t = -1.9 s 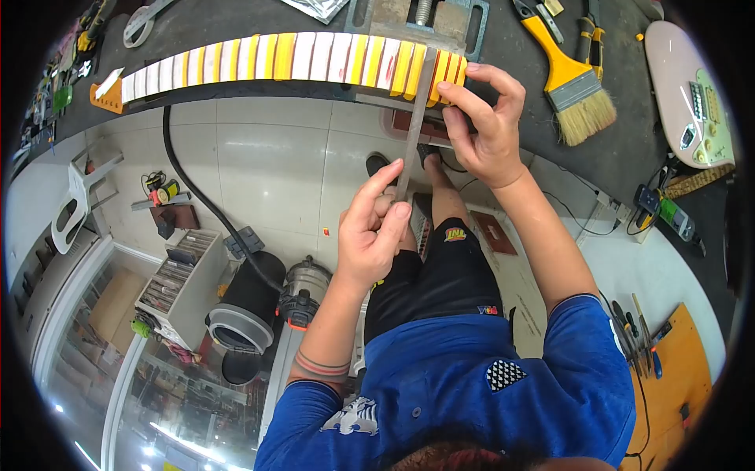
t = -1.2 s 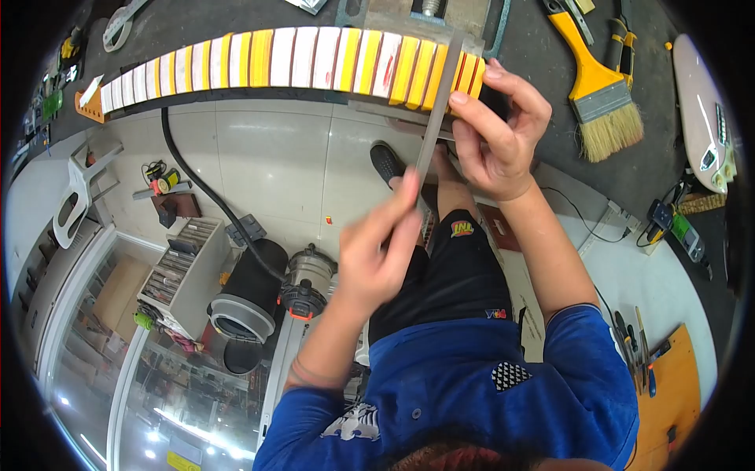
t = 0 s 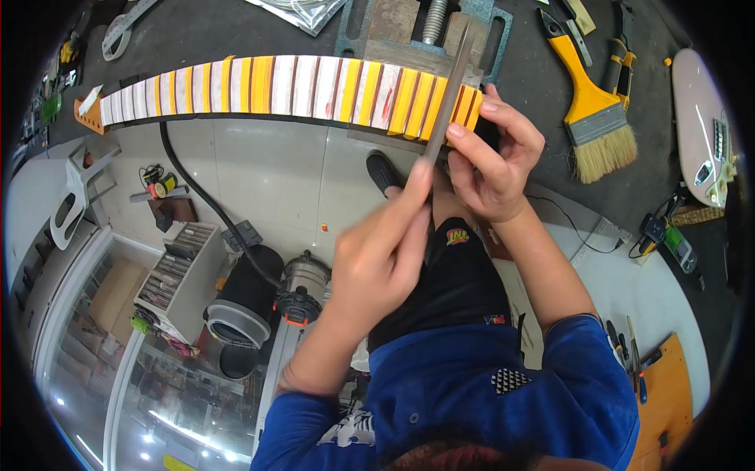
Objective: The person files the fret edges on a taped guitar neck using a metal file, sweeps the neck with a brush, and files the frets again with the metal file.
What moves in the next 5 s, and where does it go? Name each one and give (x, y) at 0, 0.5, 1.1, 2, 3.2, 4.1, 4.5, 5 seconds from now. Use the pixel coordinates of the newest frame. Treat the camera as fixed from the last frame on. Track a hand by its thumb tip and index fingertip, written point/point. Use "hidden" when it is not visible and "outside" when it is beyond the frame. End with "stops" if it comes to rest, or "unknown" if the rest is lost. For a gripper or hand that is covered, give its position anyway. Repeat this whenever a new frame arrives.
metal file: (446, 106) (454, 77) (455, 77) (456, 77) (437, 131) (415, 189) (453, 81) (449, 98)
left hand: (421, 209)/(425, 159) (432, 192)/(436, 136) (432, 191)/(433, 135) (432, 195)/(431, 144) (414, 224)/(417, 188) (395, 263)/(389, 234) (433, 184)/(434, 132) (427, 197)/(429, 149)

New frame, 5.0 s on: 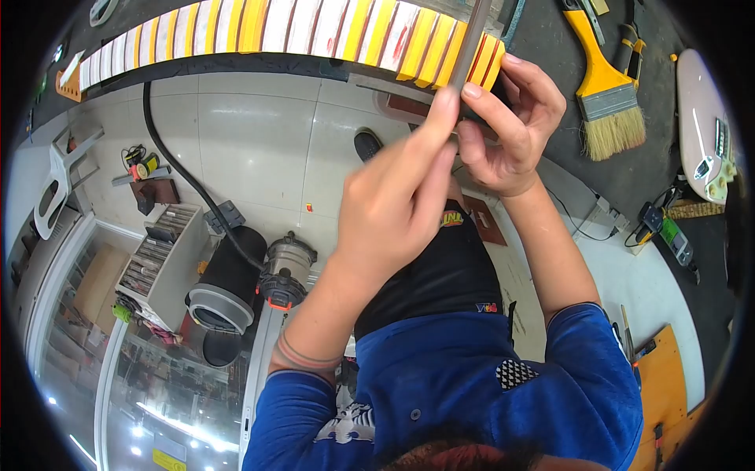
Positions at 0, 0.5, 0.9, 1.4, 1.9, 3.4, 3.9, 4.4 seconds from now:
metal file: (470, 45) (427, 164) (462, 67) (466, 45) (474, 20) outside (481, 7) (473, 21)
left hand: (439, 155)/(446, 97) (393, 249)/(400, 224) (426, 184)/(444, 134) (433, 166)/(451, 111) (442, 150)/(459, 88) (450, 126)/(468, 64) (444, 141)/(463, 79) (428, 155)/(448, 99)

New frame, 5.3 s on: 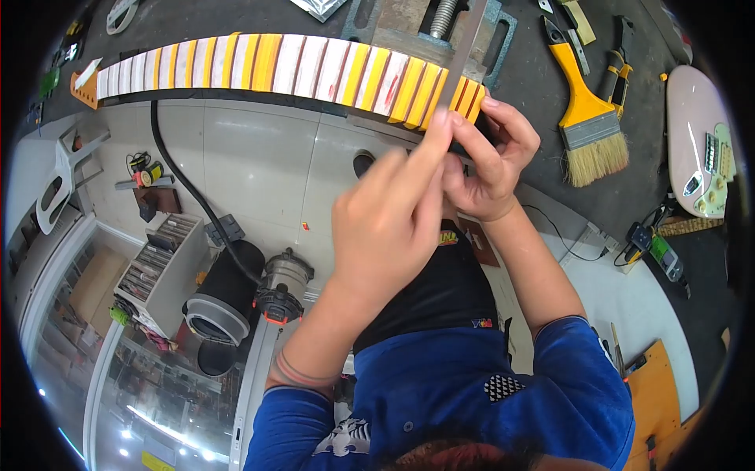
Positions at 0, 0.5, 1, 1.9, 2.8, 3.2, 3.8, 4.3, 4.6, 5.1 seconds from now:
metal file: (461, 57) (456, 74) (436, 122) (440, 113) (413, 189) (442, 115) (448, 92) (442, 111) (373, 212) (413, 163)
left hand: (427, 182)/(441, 130) (421, 192)/(434, 145) (393, 221)/(408, 186) (408, 211)/(420, 172) (378, 264)/(386, 242) (410, 207)/(422, 168) (415, 181)/(430, 137) (410, 205)/(419, 168) (362, 280)/(349, 253) (373, 250)/(380, 227)
right hand: (447, 149)/(444, 121) (449, 148)/(443, 121) (451, 146)/(438, 136) (449, 144)/(434, 137) (458, 146)/(442, 134) (452, 145)/(436, 138) (450, 142)/(435, 138) (452, 144)/(435, 137) (457, 145)/(439, 135) (460, 146)/(442, 136)

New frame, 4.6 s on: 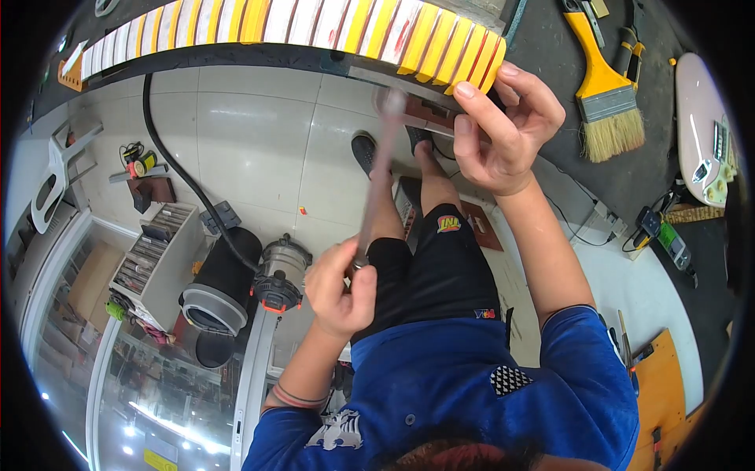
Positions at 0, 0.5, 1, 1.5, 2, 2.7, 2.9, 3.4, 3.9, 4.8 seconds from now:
metal file: (377, 183) (425, 125) (463, 59) (467, 43) (463, 53) (423, 145) (466, 49) (459, 65) (419, 163) (444, 95)
left hand: (366, 261)/(350, 230) (379, 226)/(388, 196) (419, 173)/(441, 125) (433, 144)/(454, 95) (429, 153)/(446, 110) (386, 234)/(396, 209) (428, 160)/(447, 115) (411, 177)/(426, 139) (386, 245)/(392, 225) (401, 209)/(417, 174)

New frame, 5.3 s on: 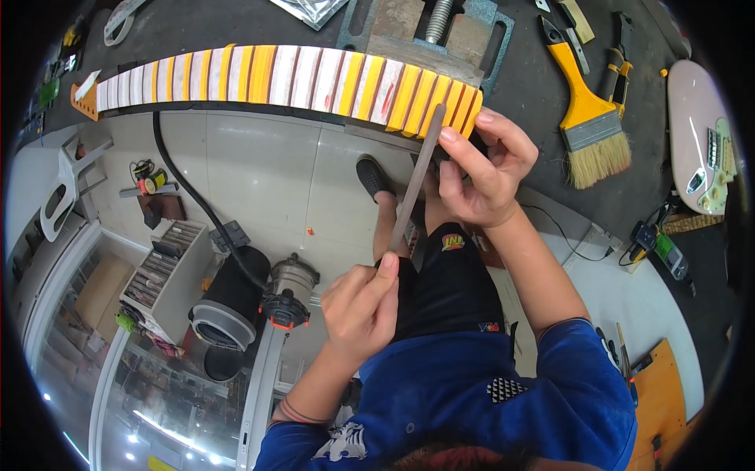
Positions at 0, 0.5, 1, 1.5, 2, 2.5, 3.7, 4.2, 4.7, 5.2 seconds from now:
metal file: (414, 184) (418, 178) (401, 217) (413, 183) (457, 73) (457, 78) (430, 148) (436, 135) (404, 211) (421, 199)
left hand: (388, 269)/(396, 242) (393, 271)/(394, 243) (382, 293)/(378, 273) (378, 270)/(373, 236) (432, 171)/(435, 122) (424, 184)/(431, 134) (390, 252)/(399, 215) (401, 243)/(406, 205) (379, 285)/(377, 263) (390, 277)/(388, 248)
right hand: (451, 154)/(437, 137) (450, 153)/(436, 136) (455, 153)/(440, 132) (455, 151)/(442, 132) (455, 151)/(442, 134) (454, 150)/(445, 133) (452, 149)/(439, 135) (452, 152)/(444, 132) (454, 160)/(458, 131) (454, 132)/(462, 147)

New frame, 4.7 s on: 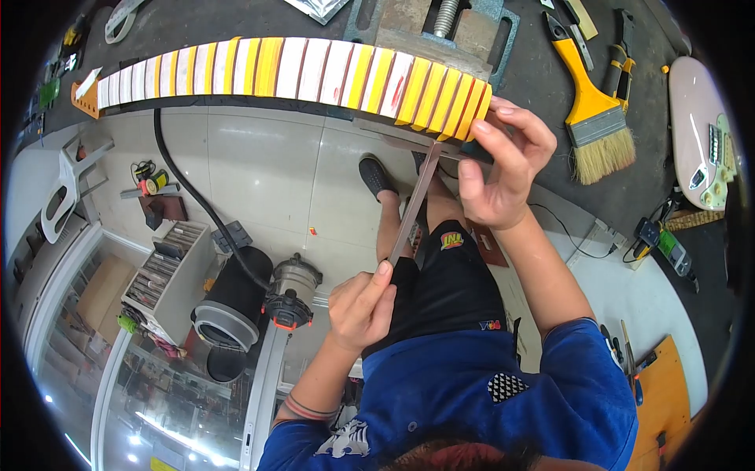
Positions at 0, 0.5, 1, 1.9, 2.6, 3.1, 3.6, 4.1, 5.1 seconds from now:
metal file: (412, 207) (428, 194) (469, 103) (482, 71) (446, 152) (465, 108) (476, 85) (483, 66) (469, 102)
left hand: (386, 283)/(386, 260) (398, 275)/(396, 245) (426, 223)/(430, 177) (451, 189)/(454, 134) (406, 259)/(415, 221) (428, 218)/(439, 172) (443, 198)/(447, 152) (456, 167)/(469, 117) (438, 199)/(447, 158)
right hand: (464, 155)/(469, 125) (464, 126)/(471, 141) (465, 128)/(471, 136) (464, 129)/(470, 137) (464, 132)/(467, 139) (465, 129)/(470, 139) (463, 137)/(470, 138) stops

